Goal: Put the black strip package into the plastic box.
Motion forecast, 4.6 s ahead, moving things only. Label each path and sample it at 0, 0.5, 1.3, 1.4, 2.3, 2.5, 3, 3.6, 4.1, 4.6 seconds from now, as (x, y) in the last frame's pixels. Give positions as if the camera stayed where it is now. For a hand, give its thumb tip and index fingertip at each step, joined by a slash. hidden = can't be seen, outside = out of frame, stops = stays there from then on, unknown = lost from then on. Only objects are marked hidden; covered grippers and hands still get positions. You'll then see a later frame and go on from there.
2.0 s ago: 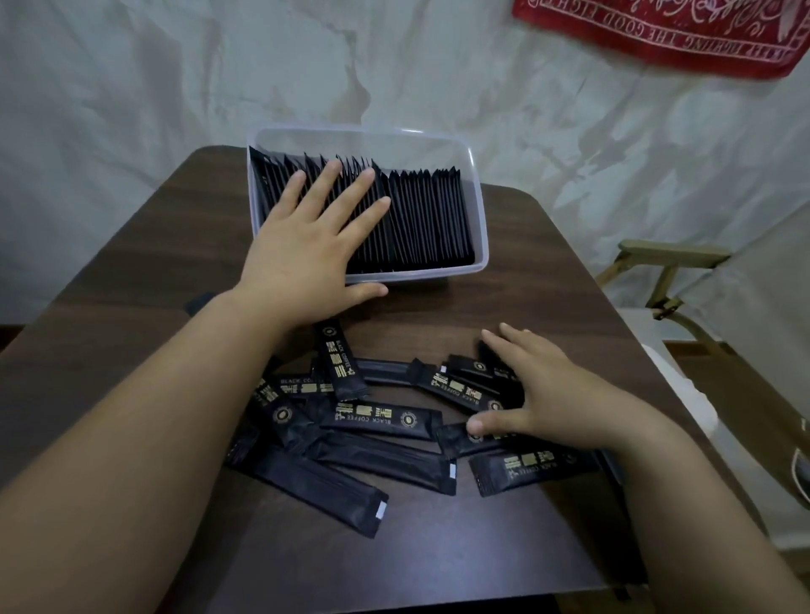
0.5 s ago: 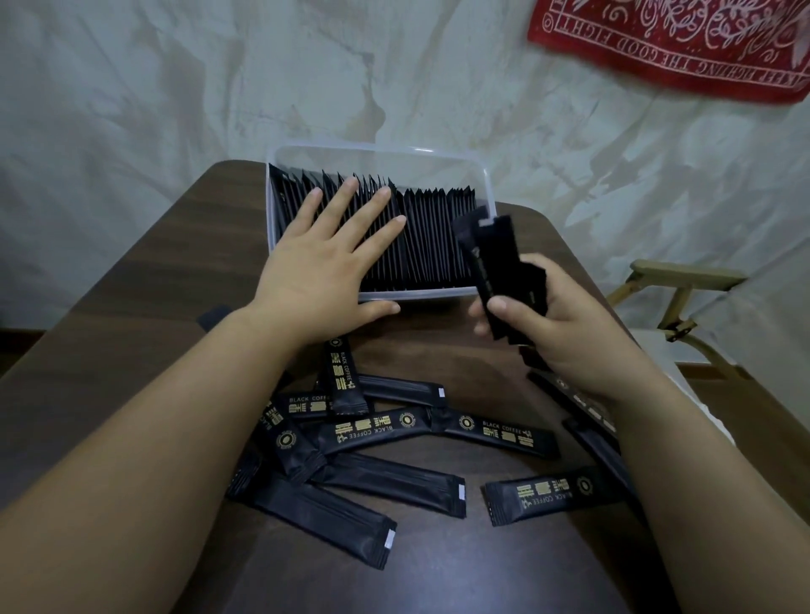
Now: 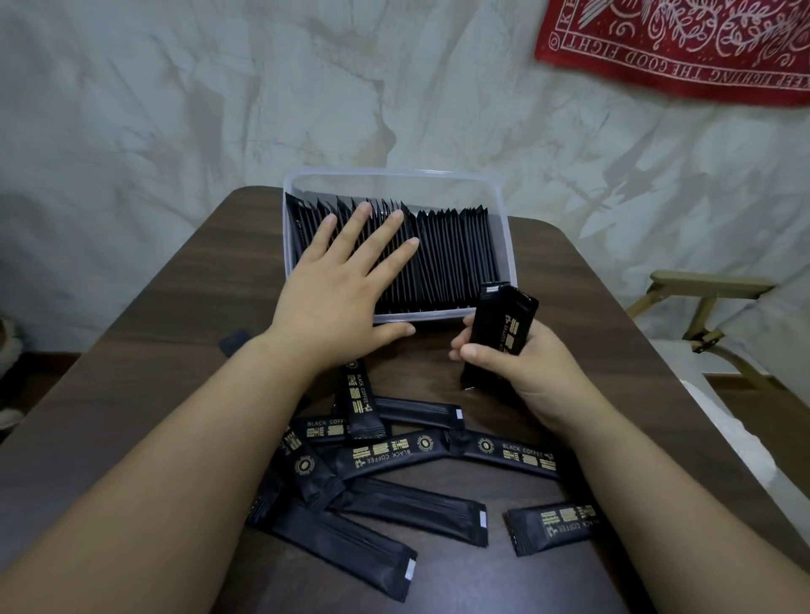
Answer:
bunch of black coffee packets: (499, 334) (510, 242) (443, 242) (444, 243) (458, 238) (462, 237) (463, 223) (439, 244) (431, 250) (430, 250)
left hand: (419, 321)/(417, 224) (421, 319)/(419, 224) (413, 320)/(406, 236) (413, 320)/(411, 236) (411, 320)/(407, 234) (412, 320)/(409, 239) (408, 323)/(415, 242) (408, 324)/(411, 241) (409, 321)/(403, 236) (412, 325)/(412, 245)
right hand: (462, 349)/(462, 325) (480, 227)/(474, 224) (424, 233)/(419, 241) (424, 238)/(420, 246) (421, 238)/(420, 241) (433, 236)/(428, 239) (447, 233)/(440, 225) (422, 246)/(434, 220) (423, 246)/(427, 222) (421, 262)/(435, 250)

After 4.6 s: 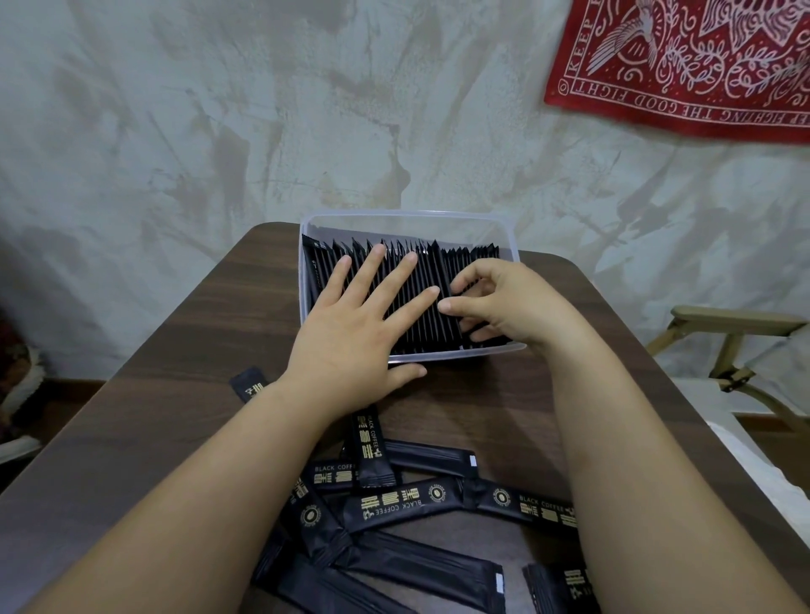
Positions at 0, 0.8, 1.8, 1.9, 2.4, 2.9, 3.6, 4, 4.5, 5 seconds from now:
clear plastic box: (410, 286) (409, 287) (451, 339) stops
bunch of black coffee packets: hidden (639, 484) (639, 484) (639, 484) (639, 484) (614, 468) (618, 473) (627, 451) (576, 454) (512, 483)
black coffee packet: (564, 586) (564, 586) (564, 586) (564, 586) (564, 586) (561, 551) (574, 575) stops
left hand: (425, 365)/(425, 284) (432, 355)/(428, 279) (492, 381)/(498, 303) stops
right hand: (434, 302)/(448, 290) (456, 358)/(442, 294) (507, 380)/(484, 327) (508, 381)/(486, 329) (564, 375)/(553, 353) (604, 506)/(616, 430) (633, 528)/(637, 503) (640, 459)/(629, 453) (559, 463)/(558, 435) (499, 498)/(488, 458)

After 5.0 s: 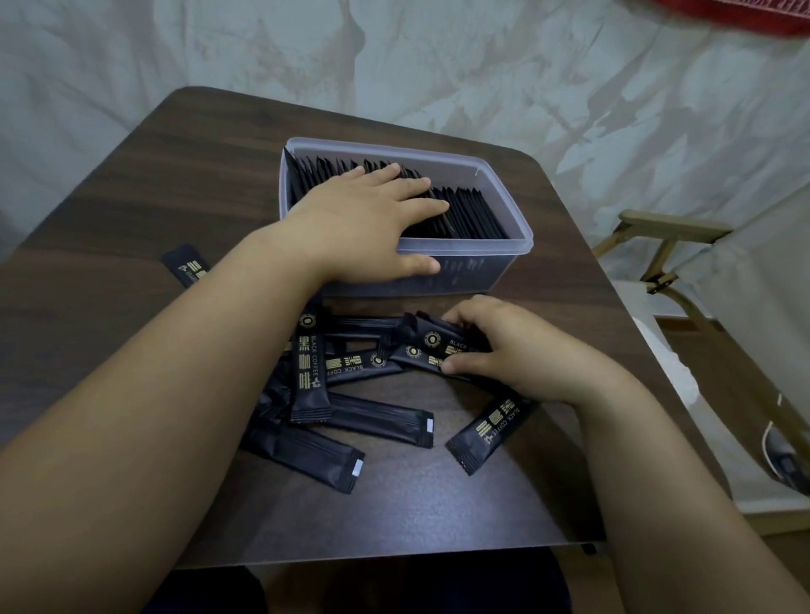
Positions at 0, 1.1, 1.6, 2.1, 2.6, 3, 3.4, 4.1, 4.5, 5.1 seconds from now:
bunch of black coffee packets: (448, 351) (459, 173) (473, 182) (460, 195) (451, 206) (444, 206) hidden hidden hidden hidden
black coffee packet: (491, 428) (491, 428) (491, 428) (491, 428) (491, 428) (491, 428) (491, 428) (491, 428) (494, 421) (367, 344)
left hand: (440, 257)/(451, 189) (440, 259)/(452, 190) (440, 256)/(458, 185) (441, 259)/(461, 191) (440, 259)/(457, 190) (439, 259)/(457, 190) (439, 259)/(454, 184) (452, 257)/(465, 192) (449, 254)/(464, 193) (404, 238)/(418, 183)
right hand: (436, 364)/(429, 332) (442, 185)/(449, 179) (456, 192)/(455, 193) (444, 184)/(449, 170) (453, 194)/(448, 190) (462, 212)/(453, 213) (462, 256)/(456, 207) (471, 252)/(458, 212) (495, 431)/(469, 374) (345, 362)/(333, 319)

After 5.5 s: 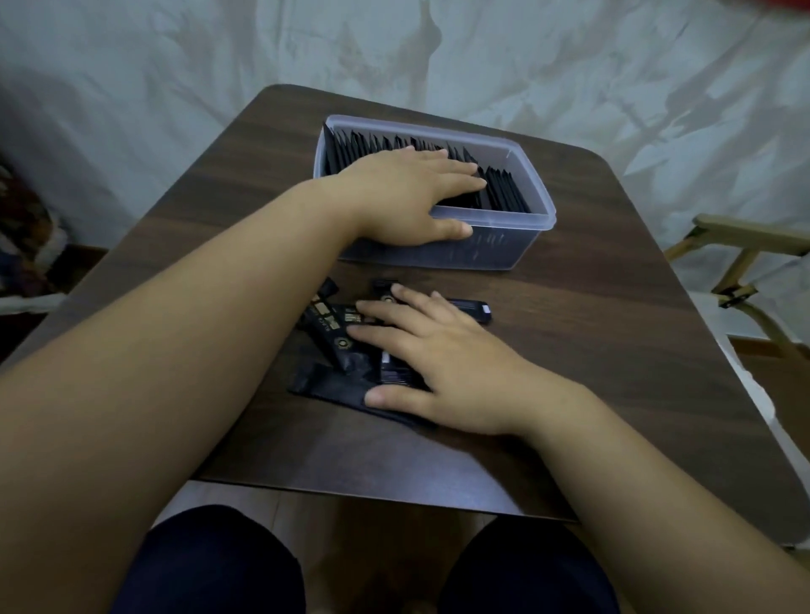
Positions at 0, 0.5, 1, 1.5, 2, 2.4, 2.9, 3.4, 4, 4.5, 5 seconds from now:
bunch of black coffee packets: hidden hidden hidden hidden (553, 343) (537, 342) (560, 315) (508, 307) (597, 173) (523, 141) (501, 167)
black coffee packet: (357, 392) (407, 408) (463, 425) (518, 439) (516, 428) stops
black coffee packet: (327, 319) (320, 294) (373, 297) (441, 308) (432, 320) stops
left hand: (468, 220)/(484, 169) (457, 219)/(476, 170) (457, 221)/(476, 171) (468, 225)/(485, 171) (492, 229)/(505, 174) (493, 227)/(504, 171) (492, 226)/(503, 170) (493, 228)/(504, 172) (494, 232)/(506, 174) (497, 226)/(506, 169) (499, 225)/(509, 164)
right hand: (360, 396)/(344, 318) (317, 388)/(312, 286) (408, 390)/(391, 328) (471, 363)/(449, 323) (569, 370)/(564, 290) (514, 353)/(534, 297) (548, 331)/(540, 311) (496, 330)/(482, 280) (574, 188)/(571, 169) (511, 154)/(509, 150) (501, 175)/(499, 180)

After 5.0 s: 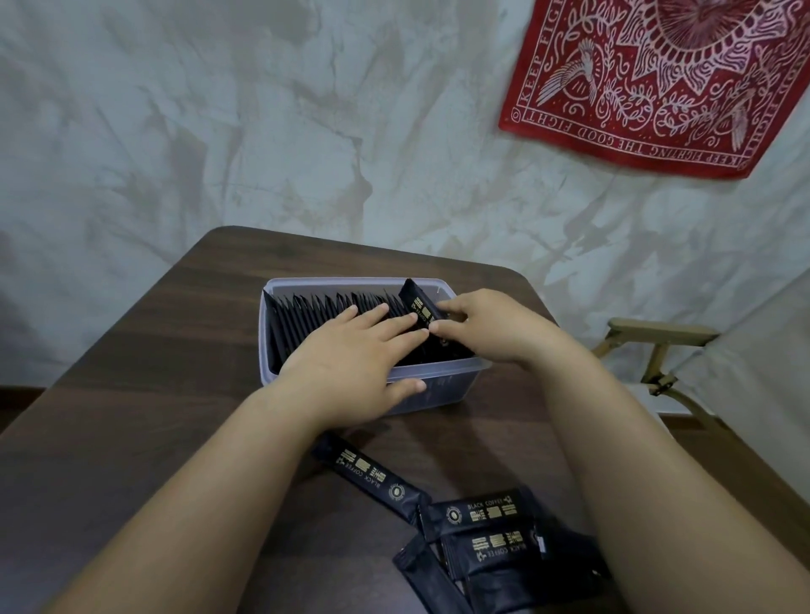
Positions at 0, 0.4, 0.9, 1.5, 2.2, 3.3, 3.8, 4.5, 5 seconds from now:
bunch of black coffee packets: (428, 314) (429, 323) (453, 350) hidden hidden hidden hidden hidden hidden
bunch of black coffee packets: (489, 529) (489, 529) (489, 529) (489, 529) (489, 529) (502, 497) (618, 437) (602, 439) (496, 334)
left hand: (429, 374)/(434, 312) (428, 379)/(433, 316) (473, 420)/(460, 321) (477, 416)/(478, 330) (479, 415)/(479, 339) stops
right hand: (428, 322)/(428, 322) (426, 332)/(435, 307) (459, 373)/(461, 343) (482, 394)/(466, 363) (580, 596)/(549, 487) (470, 538)/(498, 497) (556, 432)/(557, 427) (549, 432)/(552, 432) (463, 350)/(488, 333)

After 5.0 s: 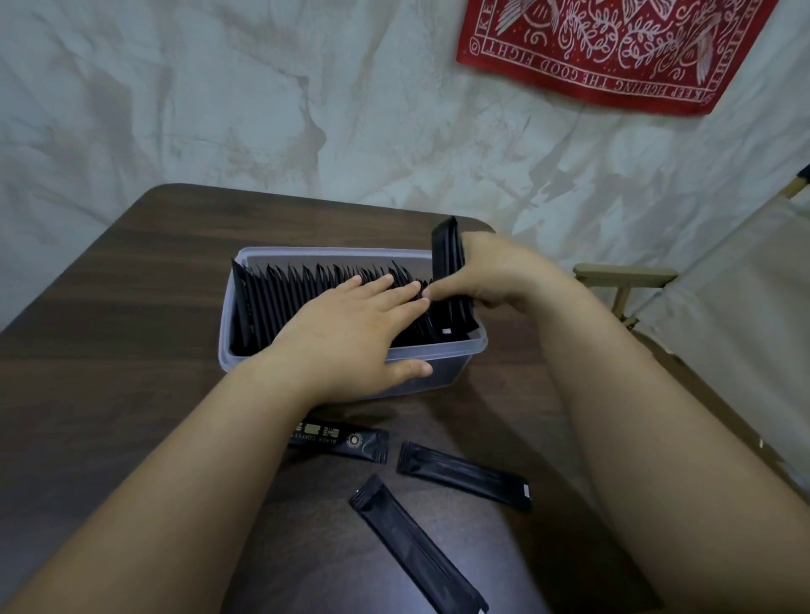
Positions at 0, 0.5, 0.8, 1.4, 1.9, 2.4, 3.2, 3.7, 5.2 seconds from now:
bunch of black coffee packets: (451, 279) (449, 286) (444, 290) (441, 299) (436, 307) hidden hidden hidden hidden
black coffee packet: (418, 549) (418, 549) (418, 549) (418, 549) (418, 549) (418, 549) (418, 549) (387, 529) (486, 408)
black coffee packet: (464, 476) (464, 476) (464, 476) (464, 476) (464, 476) (464, 476) (436, 499) (386, 525) (486, 406)
black coffee packet: (328, 436) (328, 436) (328, 436) (328, 436) (328, 436) (328, 436) (328, 436) (328, 436) (467, 371)
left hand: (434, 359)/(436, 281) (436, 360)/(435, 281) (435, 358)/(434, 281) (435, 357)/(435, 280) (433, 361)/(433, 282) (450, 356)/(450, 285) (411, 346)/(415, 281) (403, 349)/(409, 279) (402, 354)/(408, 285)
right hand: (419, 297)/(444, 278) (424, 302)/(444, 246) (442, 282)/(428, 284) (435, 289)/(442, 270) (450, 316)/(438, 307) (461, 332)/(443, 306) (419, 524)/(421, 493) (371, 568)/(388, 530) (457, 407)/(445, 406)

